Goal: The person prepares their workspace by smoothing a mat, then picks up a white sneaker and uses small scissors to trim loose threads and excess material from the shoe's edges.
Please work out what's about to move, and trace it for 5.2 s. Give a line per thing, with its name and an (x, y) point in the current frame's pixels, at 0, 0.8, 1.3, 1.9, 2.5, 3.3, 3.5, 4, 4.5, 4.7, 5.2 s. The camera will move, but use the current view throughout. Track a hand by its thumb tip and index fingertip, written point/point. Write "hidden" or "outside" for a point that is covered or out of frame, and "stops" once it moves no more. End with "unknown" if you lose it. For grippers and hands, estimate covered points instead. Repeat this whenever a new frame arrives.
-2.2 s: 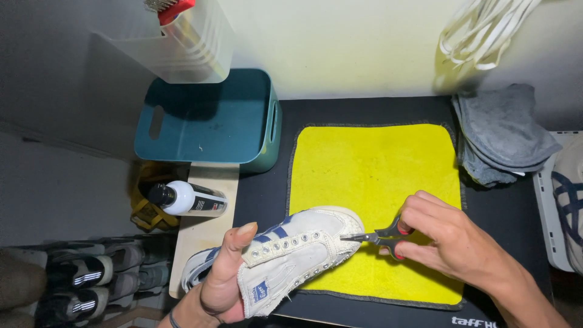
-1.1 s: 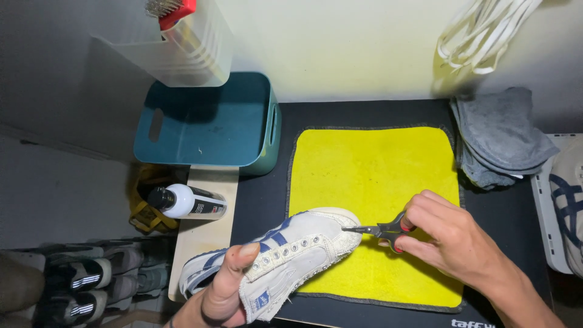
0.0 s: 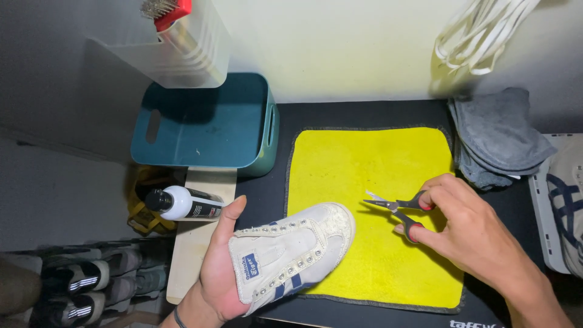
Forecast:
white sneaker with blue stripes: (282, 258) (280, 259) (284, 271) stops
small scissors with grey and red handles: (397, 208) (393, 212) (383, 211) (383, 210) (383, 213) (416, 191) (426, 185) (434, 177) (428, 178) stops
left hand: (241, 198)/(309, 220) (277, 262)/(281, 257) (346, 206)/(349, 190) (365, 204)/(359, 206) (347, 200)/(347, 199) (229, 136)/(212, 130) (233, 141)/(220, 129) (340, 196)/(345, 184) (368, 174)/(370, 172) (365, 168)/(365, 170) (371, 183)/(367, 188)
right hand: (409, 232)/(428, 215) (413, 236)/(431, 217) (403, 239)/(420, 210) (402, 236)/(416, 209) (403, 236)/(415, 210) (401, 214)/(423, 205) (408, 211)/(426, 214) (411, 202)/(426, 199) (408, 203)/(422, 199) (406, 202)/(418, 196) (408, 202)/(420, 194)

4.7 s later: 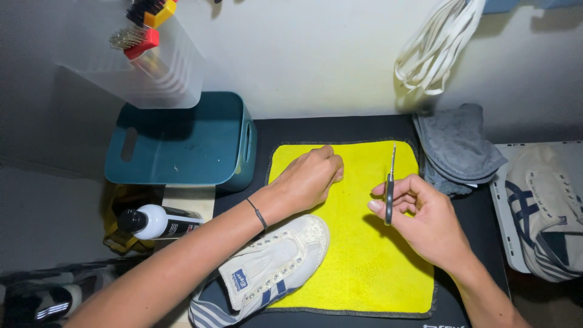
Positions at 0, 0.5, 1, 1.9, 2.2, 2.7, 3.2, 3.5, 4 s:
small scissors with grey and red handles: (390, 184) (393, 183) (396, 183) (395, 182) (394, 182) (391, 186) (380, 191) (384, 190) (354, 200)
left hand: (336, 176)/(337, 178) (342, 191)/(339, 195) (348, 192)/(344, 197) (347, 237)/(343, 234) (341, 240)/(346, 235) (223, 140)/(222, 149) (198, 154)/(201, 123) (246, 210)/(230, 214) (248, 273)/(253, 261)
right hand: (374, 207)/(385, 201) (375, 207)/(386, 199) (378, 206)/(388, 199) (377, 207)/(387, 198) (378, 207)/(387, 198) (374, 208)/(384, 204) (366, 215)/(374, 208) (368, 215)/(381, 209) (342, 227)/(348, 216)

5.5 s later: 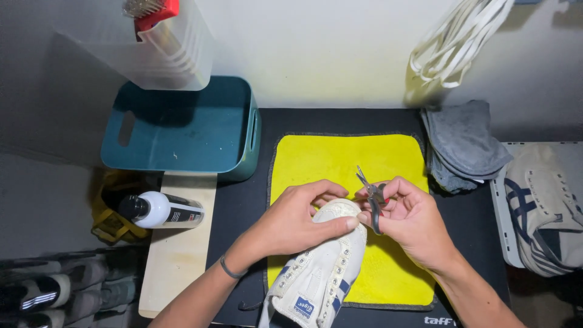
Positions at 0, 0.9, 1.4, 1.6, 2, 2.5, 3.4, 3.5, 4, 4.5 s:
white sneaker with blue stripes: (317, 272) (317, 264) (319, 266) (317, 266) (316, 266) (317, 269) (312, 266) (309, 264) (301, 263) (300, 264)
small scissors with grey and red handles: (372, 193) (371, 194) (366, 192) (370, 190) (369, 192) (365, 188) (363, 202) (366, 203) (367, 209) (376, 191)
left hand: (349, 220)/(345, 197) (342, 207)/(347, 197) (325, 192)/(342, 193) (340, 207)/(338, 199) (337, 201)/(338, 205) (334, 195)/(330, 202) (337, 209)/(336, 195) (335, 205)/(336, 193) (325, 195)/(330, 188) (331, 190)/(340, 188)
right hand: (362, 219)/(382, 206) (362, 218)/(380, 204) (355, 216)/(366, 199) (357, 216)/(368, 198) (356, 216)/(368, 198) (353, 214)/(364, 198) (351, 227)/(361, 208) (351, 229)/(361, 210) (349, 241)/(356, 204) (350, 217)/(361, 190)

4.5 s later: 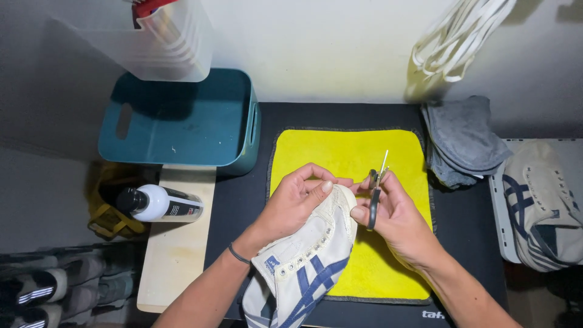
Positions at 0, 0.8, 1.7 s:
white sneaker with blue stripes: (301, 258) (299, 266) (326, 269)
left hand: (333, 185)/(341, 183) (344, 252)/(349, 183) (307, 196)/(315, 180)

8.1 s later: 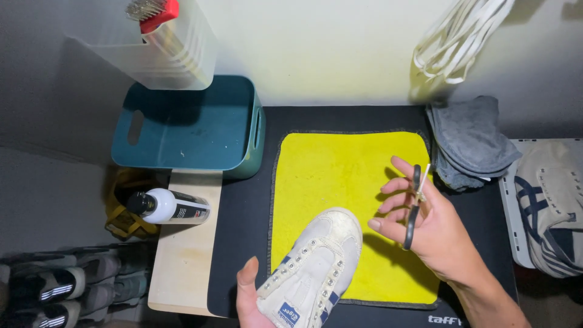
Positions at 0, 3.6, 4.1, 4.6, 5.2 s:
white sneaker with blue stripes: (310, 273) (303, 265) (304, 261) (316, 264) (326, 264)
small scissors with grey and red handles: (416, 199) (369, 217) (368, 209) (382, 209) (380, 214)
left hand: (248, 249)/(300, 250) (242, 280)/(260, 294) (318, 206)/(328, 195) (332, 205)/(328, 203) (335, 202)/(336, 195)
right hand: (374, 226)/(395, 164) (372, 243)/(399, 225) (371, 232)/(399, 217) (376, 235)/(414, 215) (400, 235)/(410, 221)

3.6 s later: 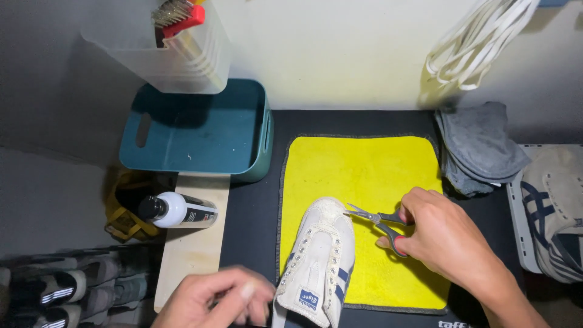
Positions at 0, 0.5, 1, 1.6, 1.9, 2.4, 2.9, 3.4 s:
white sneaker with blue stripes: (317, 269) (316, 265) (328, 267) (338, 268) stops
small scissors with grey and red handles: (380, 220) (379, 212) (392, 212) (391, 217) (386, 219) (381, 218) stops
left hand: (255, 283)/(273, 298) (331, 209)/(339, 198) (345, 208)/(340, 206) (347, 205)/(348, 198) (343, 202)/(344, 193) (332, 198)/(340, 192) stops
right hand: (382, 247)/(410, 228) (381, 236)/(410, 220) (386, 238)/(426, 219) (412, 238)/(421, 225) (408, 240)/(417, 223) (399, 240)/(413, 227) (399, 240)/(416, 227) (405, 239)/(414, 229)

